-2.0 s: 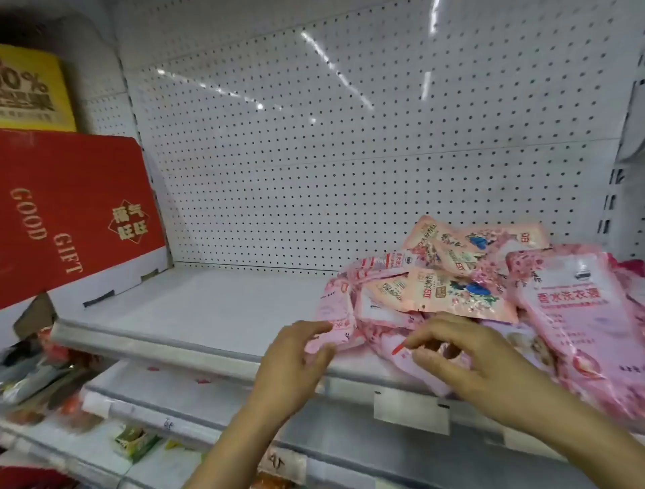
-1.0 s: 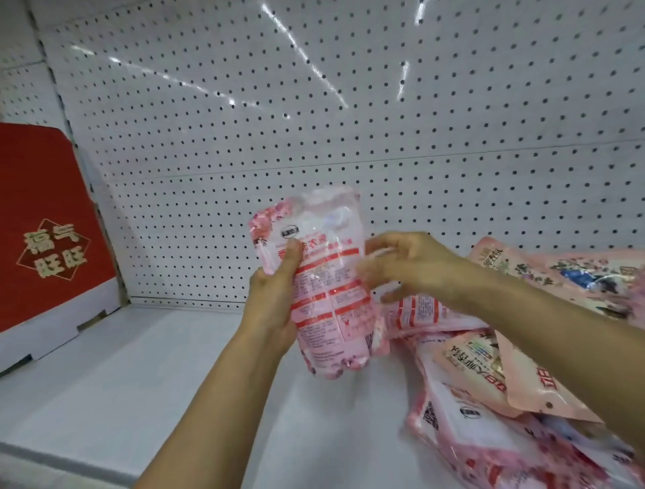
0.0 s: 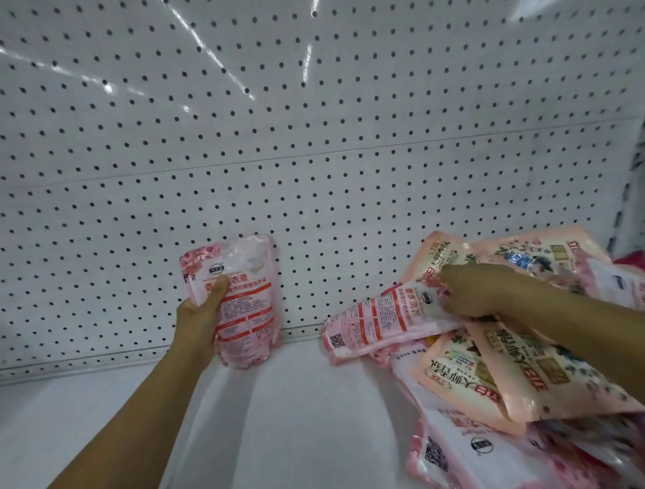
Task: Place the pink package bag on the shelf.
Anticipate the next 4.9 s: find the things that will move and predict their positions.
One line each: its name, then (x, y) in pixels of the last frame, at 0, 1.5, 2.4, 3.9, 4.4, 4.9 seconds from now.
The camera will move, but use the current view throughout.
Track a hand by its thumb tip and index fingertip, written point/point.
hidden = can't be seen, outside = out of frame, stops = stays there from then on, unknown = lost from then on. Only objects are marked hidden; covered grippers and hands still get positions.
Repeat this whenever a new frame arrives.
pale pink detergent pouch: (237, 300) (242, 277) stops
pale pink detergent pouch: (391, 318) (326, 291) stops
small peach floral pouch: (438, 259) (426, 255) (251, 339) (235, 370) stops
small peach floral pouch: (538, 296) (538, 296) (504, 263) (290, 354) stops
small peach floral pouch: (549, 368) (549, 368) (549, 368) (591, 384) (583, 384) (334, 401)
small peach floral pouch: (464, 380) (464, 380) (464, 380) (464, 380) (464, 380) (477, 365)
left hand: (229, 279)/(231, 286) (348, 259)/(320, 212) (243, 321)/(241, 317) (490, 382)/(475, 368) (481, 348)/(477, 311) (258, 304)/(279, 305)
right hand: (447, 297)/(441, 283) (433, 231)/(437, 236) (486, 209)/(502, 230) (538, 370)/(501, 328) (510, 322)/(490, 322) (516, 408)/(459, 384)

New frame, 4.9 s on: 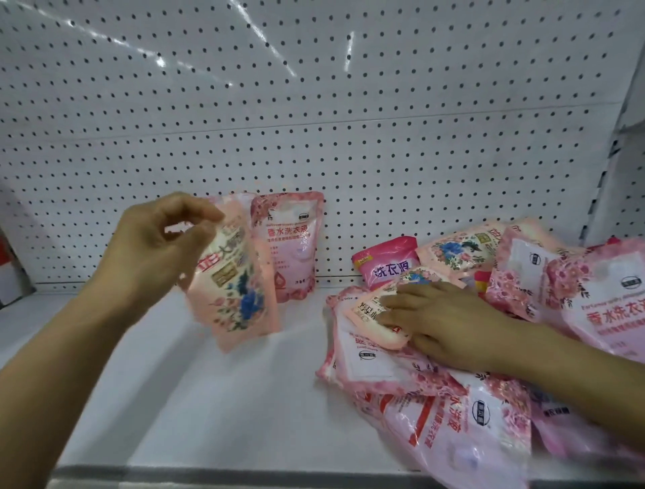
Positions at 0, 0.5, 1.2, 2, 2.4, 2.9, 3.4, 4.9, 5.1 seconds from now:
small peach floral pouch: (230, 277) (153, 301) (142, 284) stops
small peach floral pouch: (393, 305) (315, 255) (233, 295) (241, 302) (226, 294) stops
magenta baby detergent pouch: (388, 264) (388, 264) (388, 264) (388, 264) (388, 264) (376, 235) (317, 247) (308, 200) (308, 200)
magenta baby detergent pouch: (569, 418) (569, 418) (569, 418) (569, 418) (569, 418) (569, 418) (569, 418) (372, 228) (362, 218)
pale pink detergent pouch: (375, 355) (375, 355) (375, 355) (375, 355) (375, 355) (375, 355) (375, 355) (360, 330) (327, 303)
left hand: (208, 226)/(219, 225) (154, 258)/(173, 256) (209, 269)/(212, 234) (245, 278)/(240, 239) (263, 265)/(270, 240) (363, 205)/(338, 168) (309, 179)/(307, 188) (334, 334)/(358, 332) (268, 258)/(291, 271)
right hand: (418, 342)/(380, 321) (322, 211)/(315, 220) (319, 249)/(323, 255) (405, 239)/(399, 237) (425, 235)/(418, 236) (393, 178)/(392, 186) (393, 256)/(385, 232) (370, 162)/(374, 160) (349, 174)/(355, 172)

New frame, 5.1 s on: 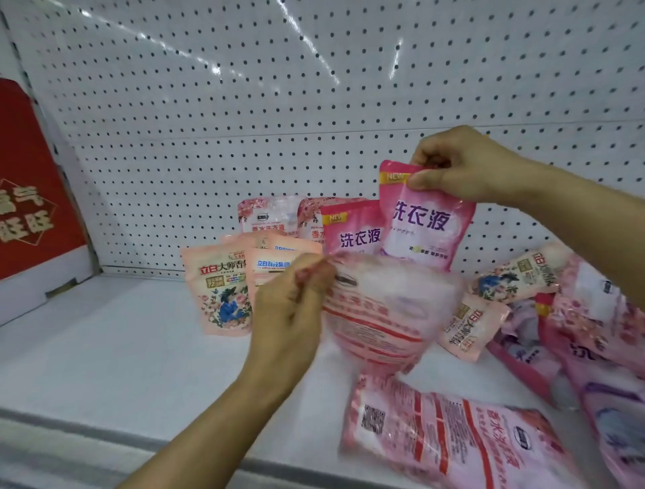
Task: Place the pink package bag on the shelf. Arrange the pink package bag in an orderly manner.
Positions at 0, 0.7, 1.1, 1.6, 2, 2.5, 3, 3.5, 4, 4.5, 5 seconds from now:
magenta baby detergent pouch: (423, 227) (351, 284) (351, 284) (365, 246) stops
pale pink detergent pouch: (383, 311) (214, 272) (218, 294) (209, 286) stops
pale pink detergent pouch: (459, 436) (459, 436) (459, 436) (459, 436) (466, 456) (362, 339) (278, 318) (287, 284) stops
small peach floral pouch: (474, 325) (474, 325) (474, 325) (474, 325) (474, 325) (474, 325) (474, 325) (436, 315) (441, 317) (463, 289) (409, 328)
left hand: (330, 260)/(352, 275) (169, 224)/(189, 224) (192, 256)/(204, 246) (358, 354)/(343, 296) outside (313, 295)/(334, 312) (240, 295)/(226, 264) (313, 327)/(316, 296) (449, 353)/(453, 335) (503, 329)/(456, 276) (392, 286)/(410, 290)
right hand: (408, 182)/(414, 180) (334, 233)/(338, 229) (336, 240)/(333, 218) (421, 345)/(405, 329) (481, 435)/(482, 436) (398, 262)/(410, 278) (283, 251)/(295, 255) (471, 352)/(454, 300) (482, 322)/(446, 305) (457, 273)/(467, 296) (540, 266)/(570, 263)

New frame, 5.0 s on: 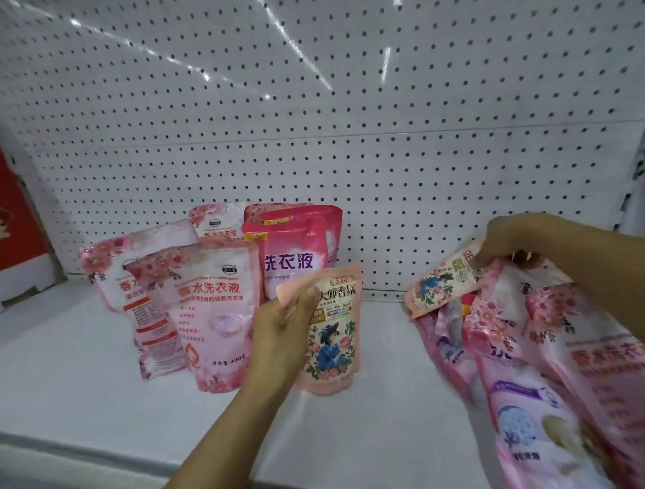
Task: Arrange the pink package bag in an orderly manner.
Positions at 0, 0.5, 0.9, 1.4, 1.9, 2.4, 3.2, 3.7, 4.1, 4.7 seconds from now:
small peach floral pouch: (328, 331) (262, 348) (243, 350) (279, 363) stops
small peach floral pouch: (448, 279) (365, 286) (318, 324) (324, 326) (358, 323) stops
pale pink detergent pouch: (504, 308) (504, 308) (504, 308) (504, 308) (512, 308) (555, 212) (383, 269) (379, 235) (377, 209) (377, 209)
pale pink detergent pouch: (595, 363) (595, 363) (595, 363) (595, 363) outside outside outside (427, 225) (403, 275) (404, 274)
magenta baby detergent pouch: (534, 418) (534, 418) (534, 418) (534, 418) (534, 418) (534, 418) (534, 418) (534, 418) (534, 418) (539, 379)
left hand: (313, 290)/(330, 293) (254, 296)/(254, 297) (235, 301)/(230, 290) (281, 318)/(272, 268) (514, 286)/(488, 281) (546, 134)/(534, 150) (371, 215)/(370, 217) (356, 127)/(359, 148) (374, 245)/(362, 212) (531, 298)/(494, 271)
right hand: (475, 267)/(501, 264) (376, 243)/(380, 248) (326, 277)/(330, 283) (353, 287)/(357, 257) (581, 298)/(580, 303) outside (567, 127)/(562, 130) (400, 161)/(402, 169) (401, 218)/(396, 224) (515, 285)/(518, 288)

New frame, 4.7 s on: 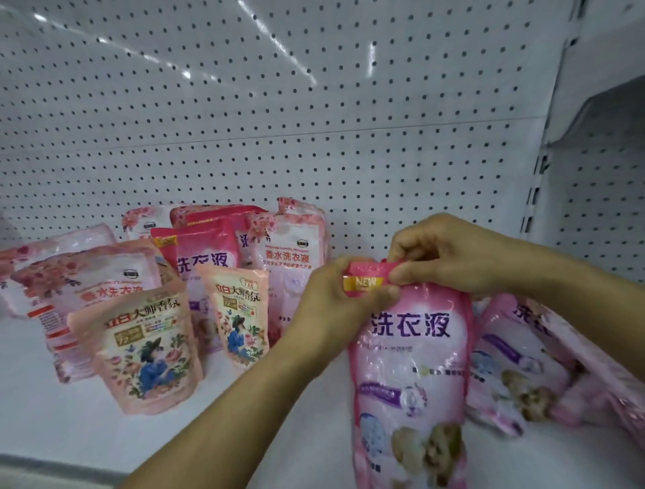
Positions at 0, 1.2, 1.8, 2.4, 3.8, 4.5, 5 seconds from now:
magenta baby detergent pouch: (410, 368) (195, 331) (203, 319) (180, 318) stops
small peach floral pouch: hidden (381, 229) (317, 306) (317, 314) (310, 311) stops
magenta baby detergent pouch: hidden (399, 317) (399, 317) (399, 317) (384, 284) (259, 326) (254, 326)
magenta baby detergent pouch: (365, 346) (365, 346) (365, 346) (365, 346) (365, 346) (381, 353) (407, 399)
left hand: (400, 292)/(379, 267) (158, 281)/(110, 248) (223, 294)/(204, 252) (324, 328)/(311, 276) (344, 252)/(293, 196) (234, 261)/(232, 235) (379, 375)/(351, 371)
right hand: (387, 281)/(392, 283) (377, 197)/(394, 209) (277, 279)/(302, 271) (374, 242)/(401, 256) (365, 178)/(371, 179) (345, 341)/(355, 352) (391, 413)/(371, 406)

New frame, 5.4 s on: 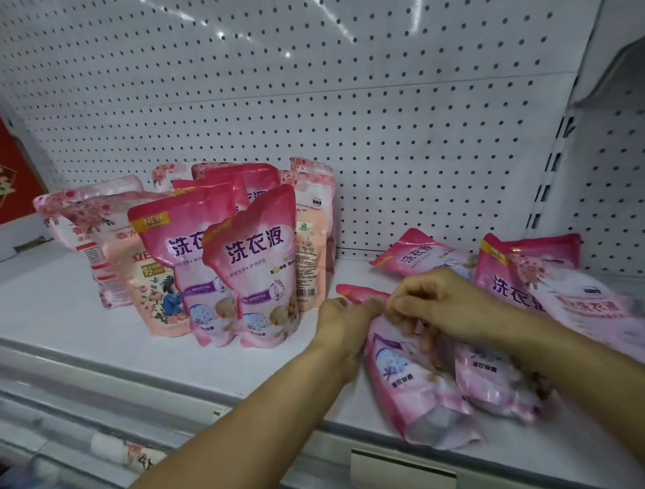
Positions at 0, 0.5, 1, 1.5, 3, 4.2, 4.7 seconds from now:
magenta baby detergent pouch: (408, 368) (339, 245) (316, 271) (322, 270) (356, 240) hidden hidden
magenta baby detergent pouch: (423, 258) (423, 258) (423, 261) (415, 268) (376, 220) stops
magenta baby detergent pouch: (504, 333) (504, 333) (504, 333) (504, 333) (504, 333) (334, 269) (335, 271)
magenta baby detergent pouch: (432, 299) (432, 299) (432, 299) (432, 299) (432, 299) (440, 292) (435, 315)
left hand: (383, 308)/(378, 314) (299, 194)/(310, 195) (299, 211)/(296, 185) (320, 199)/(307, 200) (338, 174)/(330, 178) (306, 205)/(323, 229) (317, 211)/(326, 186)
right hand: (394, 305)/(392, 318) (433, 216)/(423, 215) (417, 247)/(433, 245) (410, 254)/(422, 245) (397, 186)/(403, 183) (413, 289)/(416, 297) (428, 275)/(434, 261)

